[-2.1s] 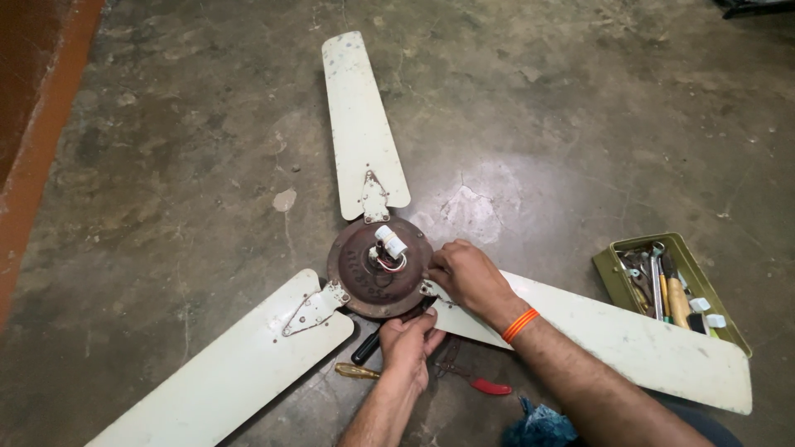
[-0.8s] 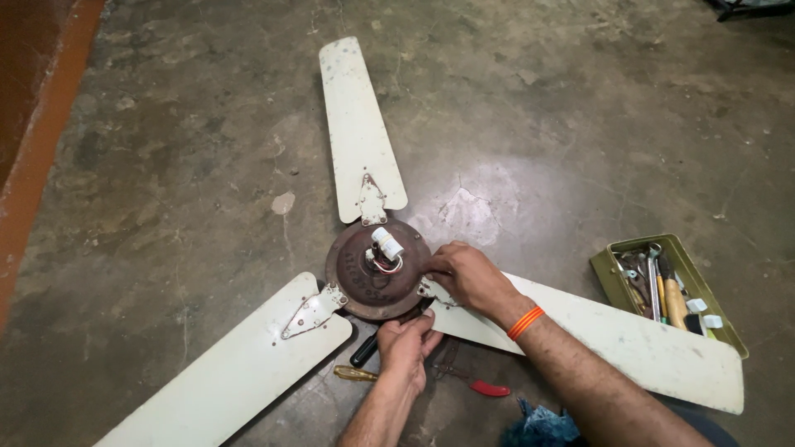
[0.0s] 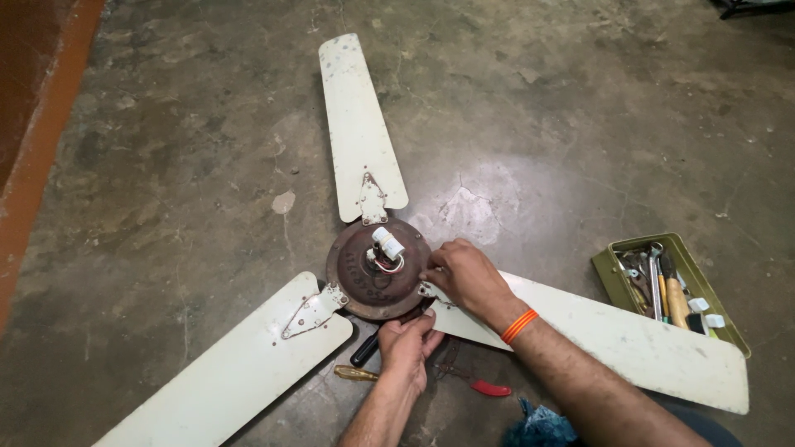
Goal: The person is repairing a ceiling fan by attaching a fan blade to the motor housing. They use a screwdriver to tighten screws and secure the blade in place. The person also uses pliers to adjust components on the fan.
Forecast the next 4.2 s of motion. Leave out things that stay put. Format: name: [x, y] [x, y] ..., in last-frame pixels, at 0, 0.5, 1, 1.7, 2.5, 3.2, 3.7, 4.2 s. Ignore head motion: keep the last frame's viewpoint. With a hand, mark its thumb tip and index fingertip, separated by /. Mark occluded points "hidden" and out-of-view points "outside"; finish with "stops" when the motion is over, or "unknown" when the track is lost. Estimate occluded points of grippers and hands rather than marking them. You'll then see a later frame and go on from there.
right hand: [428, 277]/[434, 269] [427, 279]/[432, 270] [428, 279]/[433, 272] [431, 275]/[428, 268] [434, 271]/[427, 266] [432, 271]/[437, 270] [433, 274]/[434, 268] [456, 267]/[429, 260]

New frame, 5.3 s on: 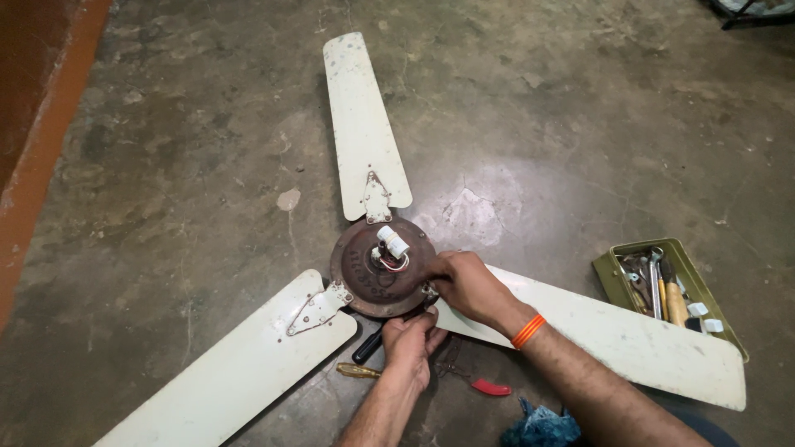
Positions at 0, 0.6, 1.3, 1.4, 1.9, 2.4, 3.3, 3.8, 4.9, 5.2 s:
right hand: [437, 287]/[420, 274] [430, 288]/[419, 277] [430, 291]/[430, 287] [428, 292]/[430, 287] [424, 292]/[434, 286] [430, 294]/[419, 284] [425, 294]/[429, 286] [426, 294]/[418, 285] stops

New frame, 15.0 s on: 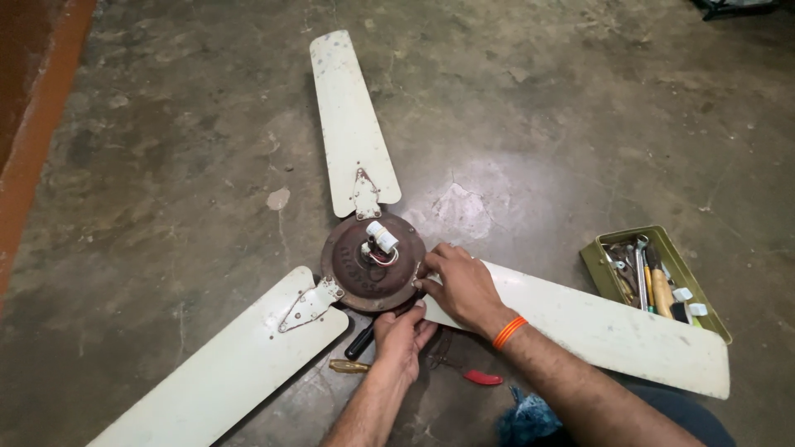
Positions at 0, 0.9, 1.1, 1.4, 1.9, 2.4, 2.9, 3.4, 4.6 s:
black-handled screwdriver: [364, 339] [380, 324] [385, 315] [395, 323] [395, 299] [448, 240] [460, 226] [449, 231] [439, 234]
left hand: [421, 304]/[423, 298] [371, 336]/[366, 327] [370, 346]/[373, 332] [372, 341]/[378, 333] [411, 313]/[399, 301] [387, 277]/[346, 229] [402, 314]/[336, 244] [395, 317]/[338, 241] [355, 279]/[389, 286]
right hand: [420, 285]/[424, 275] [424, 337]/[422, 315] [416, 338]/[408, 315] [411, 346]/[394, 316] [411, 320]/[395, 303] [433, 256]/[433, 223] [453, 231]/[470, 186] [443, 237]/[448, 197] [437, 244]/[436, 210]

